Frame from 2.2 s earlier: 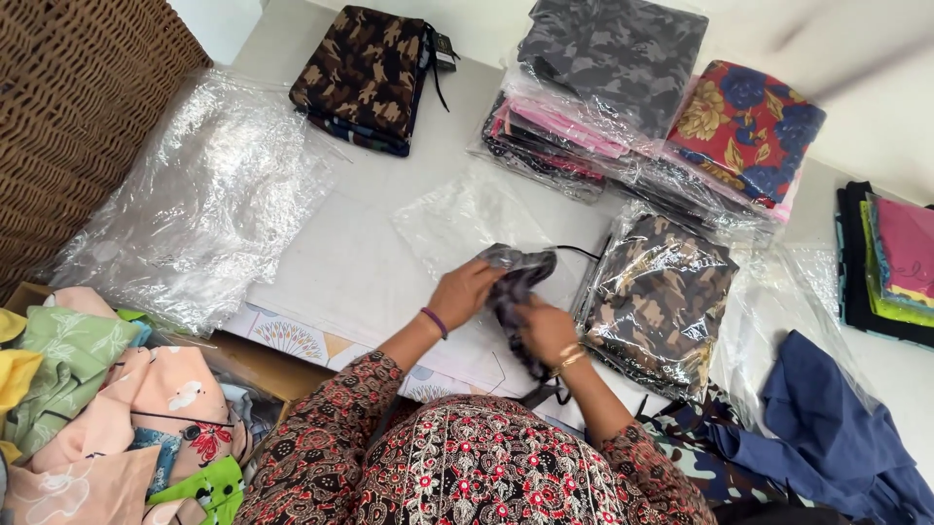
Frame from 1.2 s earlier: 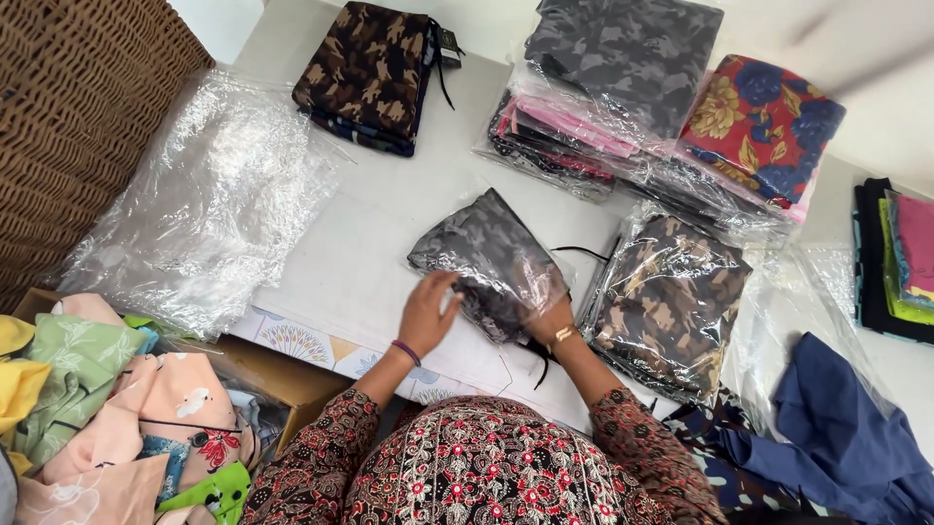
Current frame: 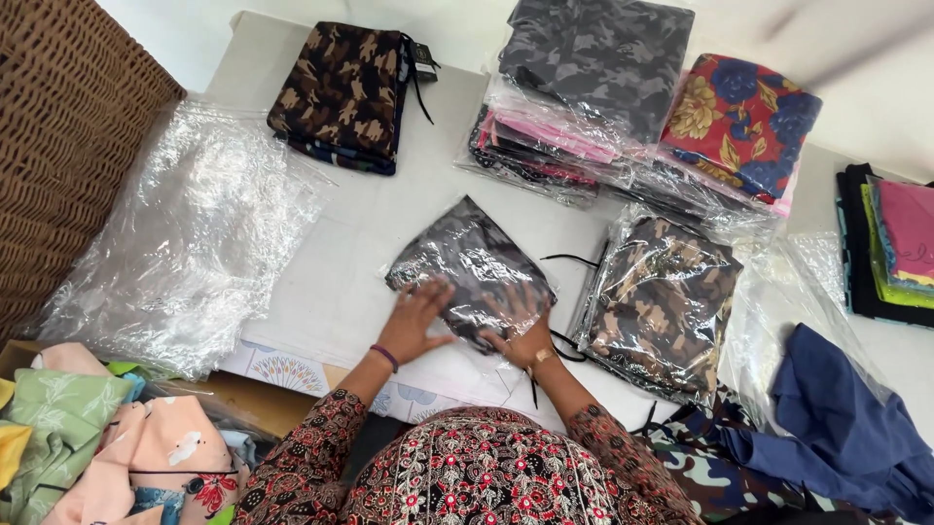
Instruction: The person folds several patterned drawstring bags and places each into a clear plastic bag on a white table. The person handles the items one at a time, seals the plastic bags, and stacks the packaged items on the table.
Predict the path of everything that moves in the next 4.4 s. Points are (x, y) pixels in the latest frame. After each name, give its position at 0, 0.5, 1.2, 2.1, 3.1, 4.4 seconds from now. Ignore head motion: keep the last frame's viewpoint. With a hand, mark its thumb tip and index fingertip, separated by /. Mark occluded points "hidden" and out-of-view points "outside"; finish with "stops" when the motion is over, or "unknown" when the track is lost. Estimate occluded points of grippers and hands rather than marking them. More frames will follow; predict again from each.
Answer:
gray camouflage drawstring bag: (470, 271) (469, 262) (473, 264) (469, 262) (457, 251) (476, 254)
clear plastic bag: (470, 277) (469, 267) (476, 273) (471, 274) (457, 261) (477, 267)
left hand: (457, 333)/(447, 279) (486, 349)/(481, 296) (505, 335)/(506, 319) (499, 323)/(496, 321) (438, 341)/(457, 301) (420, 350)/(437, 322)
right hand: (479, 330)/(483, 291) (502, 371)/(537, 315) (537, 349)/(539, 332) (503, 289)/(504, 271) (488, 361)/(467, 339) (572, 326)/(576, 313)

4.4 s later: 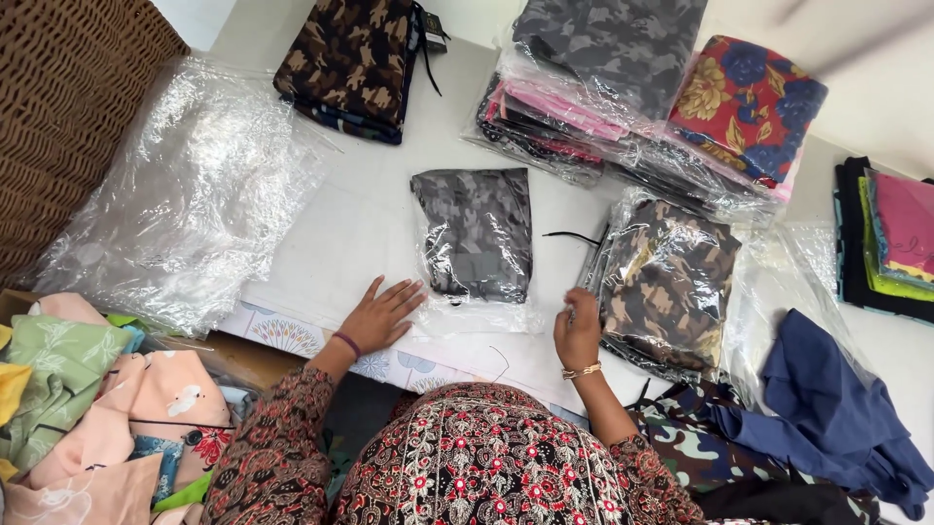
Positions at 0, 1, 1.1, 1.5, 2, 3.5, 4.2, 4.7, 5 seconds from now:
gray camouflage drawstring bag: (474, 232) (475, 230) (474, 233) (482, 242) (457, 262) (481, 278) (656, 303) (661, 305) (667, 305)
clear plastic bag: (474, 245) (475, 233) (474, 236) (481, 242) (457, 265) (480, 281) (654, 303) (660, 306) (666, 306)
left hand: (413, 325)/(432, 298) (465, 311)/(484, 293) (467, 306)/(486, 283) (481, 254)/(487, 238) (399, 240)/(394, 233) (442, 260)/(435, 247) (690, 255)/(702, 236) (689, 252)/(712, 218) (703, 246)/(706, 200)
right hand: (566, 307)/(571, 294) (525, 275)/(530, 269) (526, 276)/(529, 269) (565, 277)/(563, 260) (541, 273)/(525, 271) (519, 285)/(517, 281) (651, 364)/(654, 370) (646, 390)/(630, 392) (666, 320)/(717, 305)

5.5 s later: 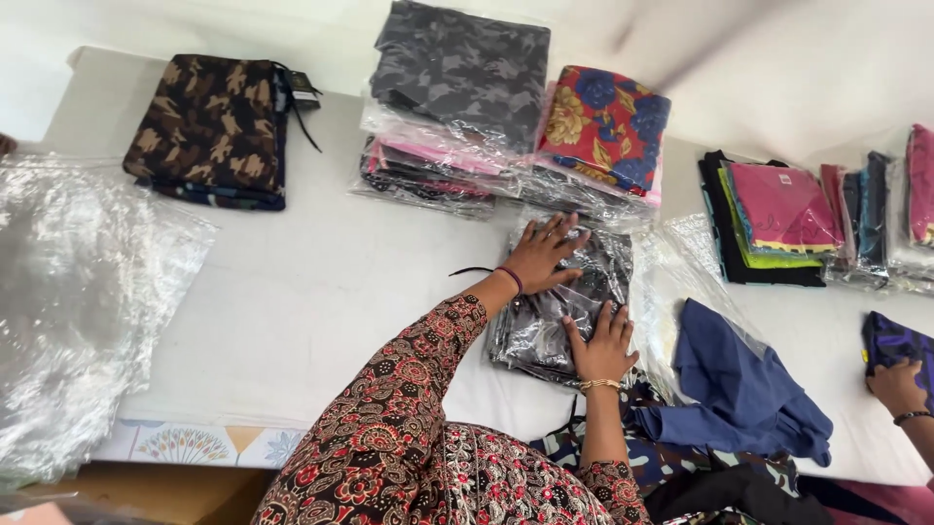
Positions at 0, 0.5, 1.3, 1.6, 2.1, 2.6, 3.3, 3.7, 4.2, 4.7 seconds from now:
brown camouflage drawstring bag: (209, 124) (209, 124) (209, 124) (209, 124) (209, 124) (209, 124) (209, 124) (212, 127) (186, 160) (236, 362)
clear plastic bag: hidden hidden (201, 309) (264, 320) (263, 312) (258, 273) (317, 299) (273, 304) stops
left hand: (577, 273)/(586, 231) (245, 287)/(213, 265) (267, 333)/(277, 325) (269, 397)/(282, 344) (302, 290)/(291, 229) (349, 303)/(338, 306) (273, 212)/(263, 199) (220, 153)/(221, 171) (217, 176)/(216, 163) (220, 372)/(279, 287)
right hand: (565, 320)/(610, 301) (497, 383)/(506, 357) (339, 325)/(362, 294) (399, 312)/(400, 293) (368, 291)/(367, 288) (383, 295)/(391, 291) (407, 339)/(437, 315) (385, 347)/(401, 322) (328, 297)/(328, 271) (340, 314)/(332, 247)

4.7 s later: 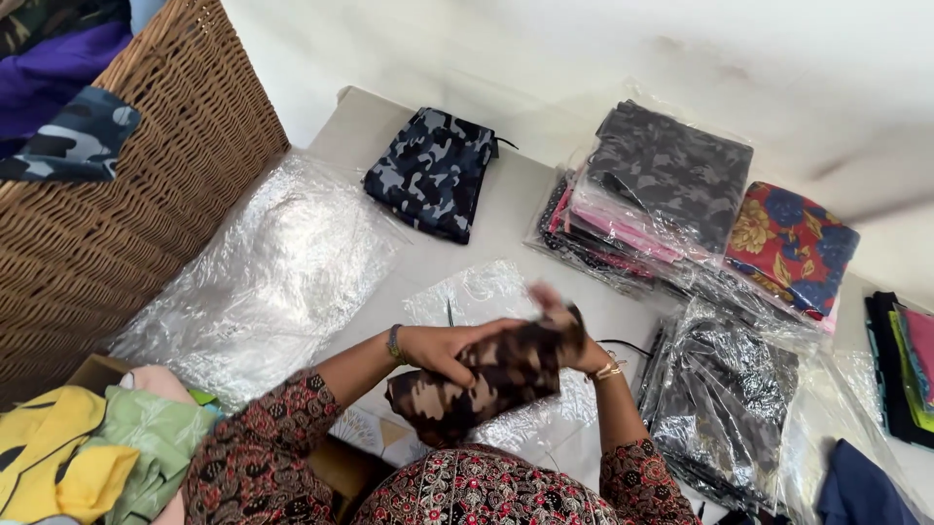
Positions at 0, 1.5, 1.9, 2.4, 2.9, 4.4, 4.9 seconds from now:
brown camouflage drawstring bag: (482, 376) (492, 330) (507, 346) (576, 370) (567, 354) (509, 325) (510, 330)
clear plastic bag: (479, 306) (479, 306) (479, 306) (483, 300) (473, 255) (500, 322) (502, 323)
left hand: (475, 382)/(525, 319) (490, 380)/(476, 355) (473, 351)/(474, 328) (421, 231)/(422, 214) (494, 335)/(495, 325) (512, 388)/(511, 379) (497, 404)/(510, 379)
right hand: (536, 350)/(538, 288) (508, 361)/(517, 332) (519, 350)/(520, 340) (571, 359)/(568, 354) (584, 377)/(575, 344) (520, 376)/(525, 348) (494, 381)/(483, 348)

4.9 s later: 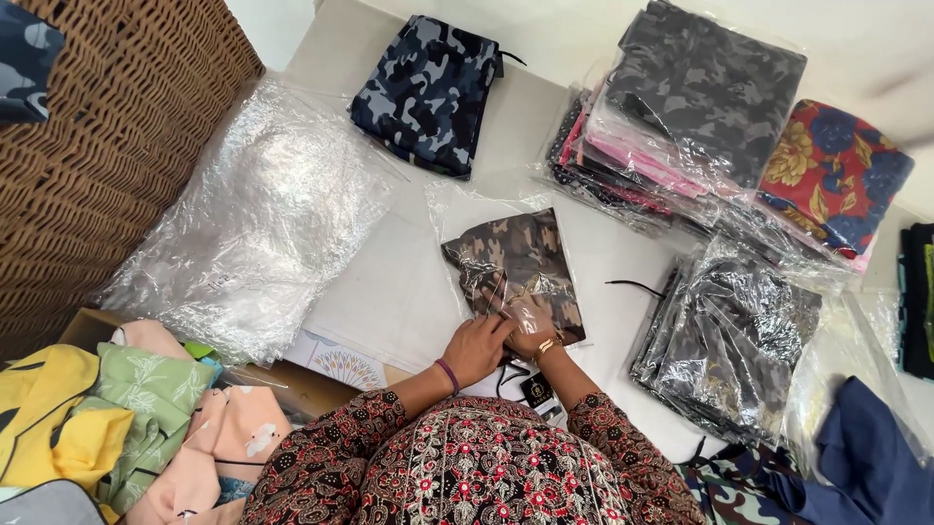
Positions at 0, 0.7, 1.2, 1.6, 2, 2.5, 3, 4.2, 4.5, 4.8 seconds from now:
brown camouflage drawstring bag: (514, 273) (505, 259) (494, 249) (498, 259) (490, 242) (490, 242) (493, 237) (490, 242) (494, 246) (494, 249)
left hand: (501, 347)/(513, 323) (506, 350)/(523, 332) (506, 354)/(529, 335) (525, 372)/(538, 334) (476, 366)/(497, 313) (497, 374)/(522, 320) (510, 332)/(508, 327) (529, 367)/(529, 323) (530, 356)/(531, 327) (520, 349)/(525, 337)
right hand: (497, 324)/(486, 290) (480, 304)/(485, 277) (495, 304)/(487, 274) (502, 340)/(498, 307) (537, 325)/(543, 297) (536, 364)/(556, 340) (538, 356)/(544, 348) (525, 351)/(546, 326) (537, 326)/(538, 301) (528, 302)/(533, 294)

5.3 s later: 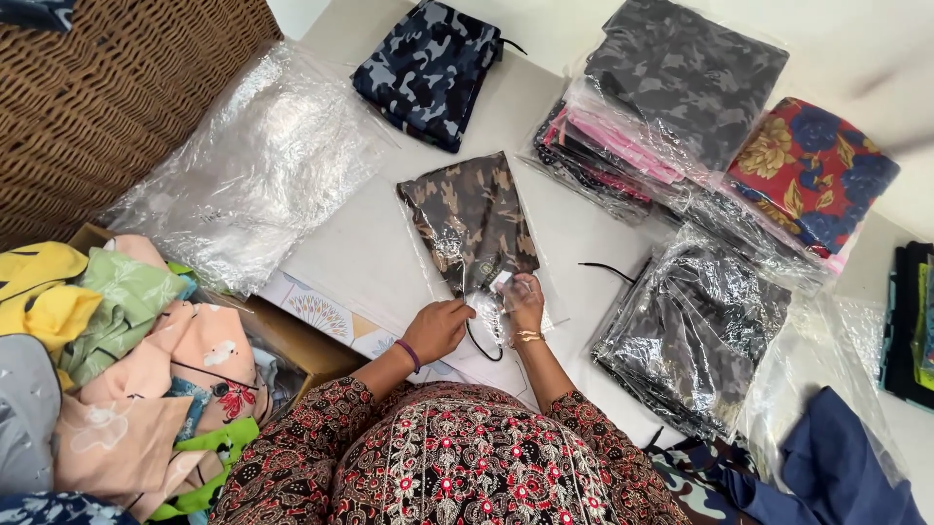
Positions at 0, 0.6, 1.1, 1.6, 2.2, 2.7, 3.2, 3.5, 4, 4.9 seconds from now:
brown camouflage drawstring bag: (468, 223) (463, 224) (462, 222) (453, 223) (455, 232) (455, 216) (480, 253) (473, 265) (469, 258) (467, 261)
clear plastic bag: (474, 242) (470, 243) (470, 243) (459, 249) (455, 235) (457, 226) (480, 253) (471, 265) stops
left hand: (463, 324)/(470, 316) (462, 327)/(469, 320) (430, 331)/(451, 303) (415, 331)/(430, 311) (399, 280)/(390, 261) (466, 280)/(484, 255) (423, 236)/(424, 220) (424, 250)/(424, 248) (460, 249)/(453, 211) (419, 261)/(403, 255)
right hand: (502, 289)/(514, 280) (491, 298)/(502, 285) (514, 332)/(514, 330) (537, 306)/(521, 290) (520, 265)/(521, 270) (543, 263)/(550, 252) (590, 277)/(578, 270) (573, 277)/(566, 273) (473, 251)/(493, 216) (525, 273)/(541, 263)

